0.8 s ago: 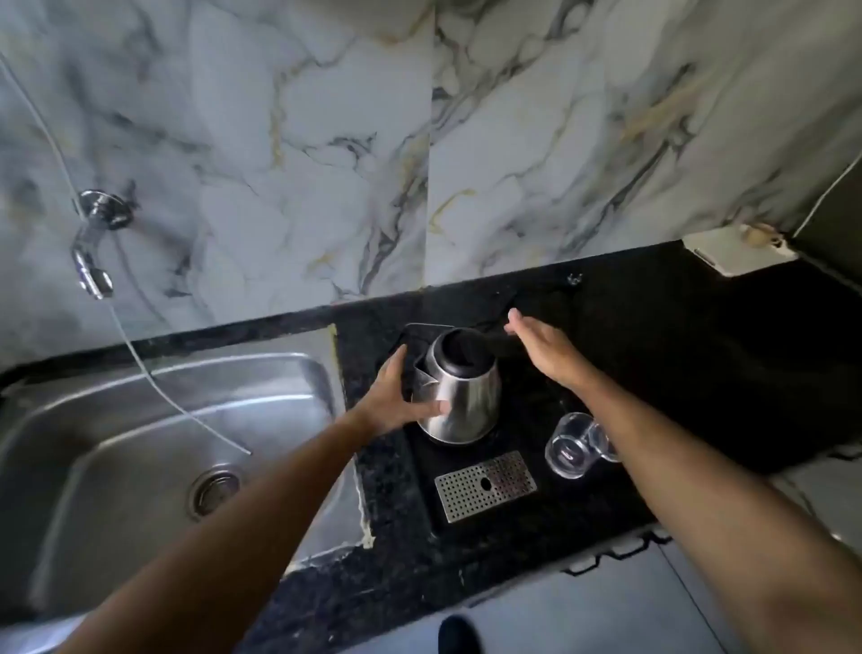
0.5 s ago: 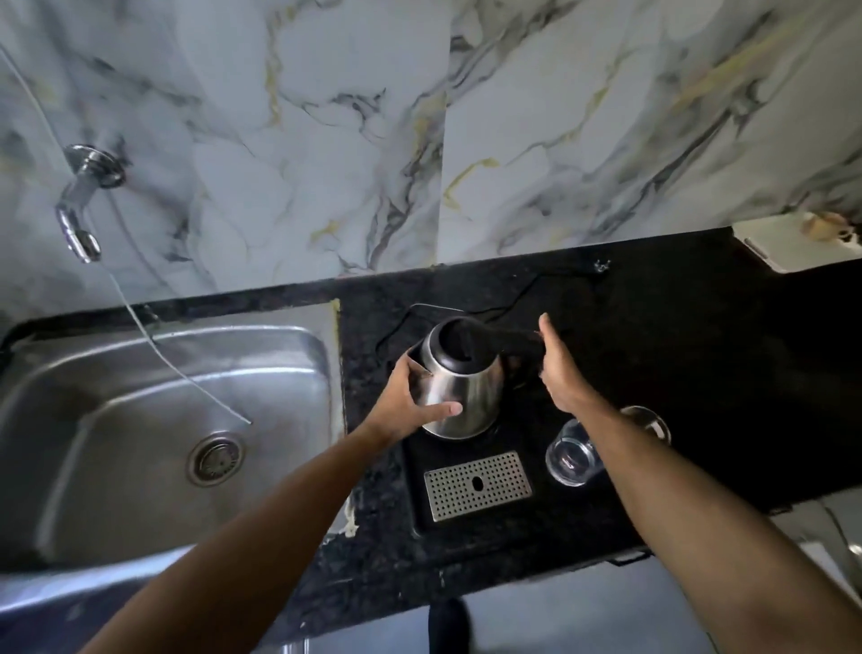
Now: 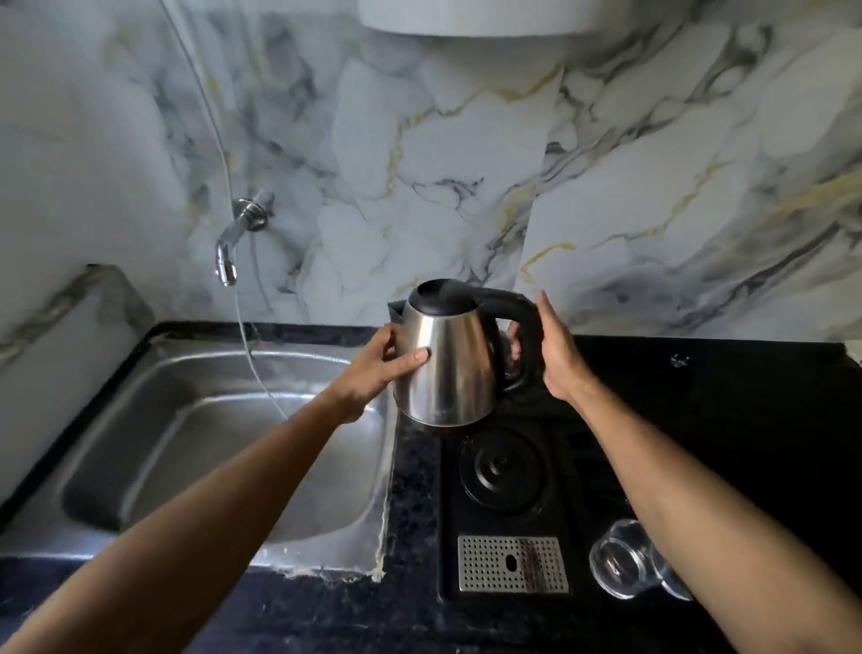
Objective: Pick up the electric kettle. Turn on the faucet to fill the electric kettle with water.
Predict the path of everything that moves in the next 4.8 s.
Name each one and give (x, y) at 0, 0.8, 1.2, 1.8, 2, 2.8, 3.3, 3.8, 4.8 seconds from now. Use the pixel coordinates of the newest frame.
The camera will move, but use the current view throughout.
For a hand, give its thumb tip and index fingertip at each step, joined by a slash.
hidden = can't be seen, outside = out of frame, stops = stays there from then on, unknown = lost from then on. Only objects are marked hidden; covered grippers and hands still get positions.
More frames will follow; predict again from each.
stainless steel electric kettle with black handle: (450, 357) (233, 350) (247, 363) (248, 353) (245, 352) stops
left hand: (427, 355)/(414, 343) (239, 303)/(226, 285) (259, 313)/(252, 278) (244, 265)/(217, 262) (241, 266)/(223, 260) (182, 217)/(216, 253) (157, 204)/(221, 252) stops
right hand: (534, 291)/(508, 338) (300, 289)/(298, 332) (310, 312)/(304, 352) (303, 307)/(298, 340) (301, 305)/(296, 338) (303, 298)/(293, 330) stops

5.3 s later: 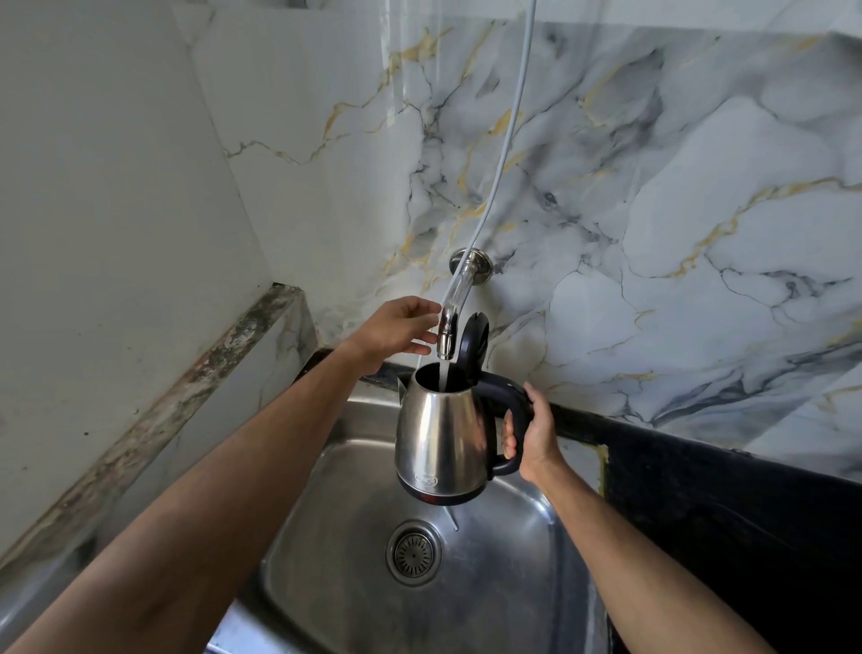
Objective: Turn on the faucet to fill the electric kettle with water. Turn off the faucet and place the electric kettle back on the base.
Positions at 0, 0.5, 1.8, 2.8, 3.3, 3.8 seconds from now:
stainless steel electric kettle with black handle: (444, 436) (447, 436) (546, 545) outside outside outside
left hand: (435, 319)/(440, 317) (451, 339)/(445, 327) (518, 454)/(536, 449) outside outside outside
right hand: (522, 385)/(508, 428) (524, 386)/(509, 428) (654, 492)/(637, 554) outside outside outside

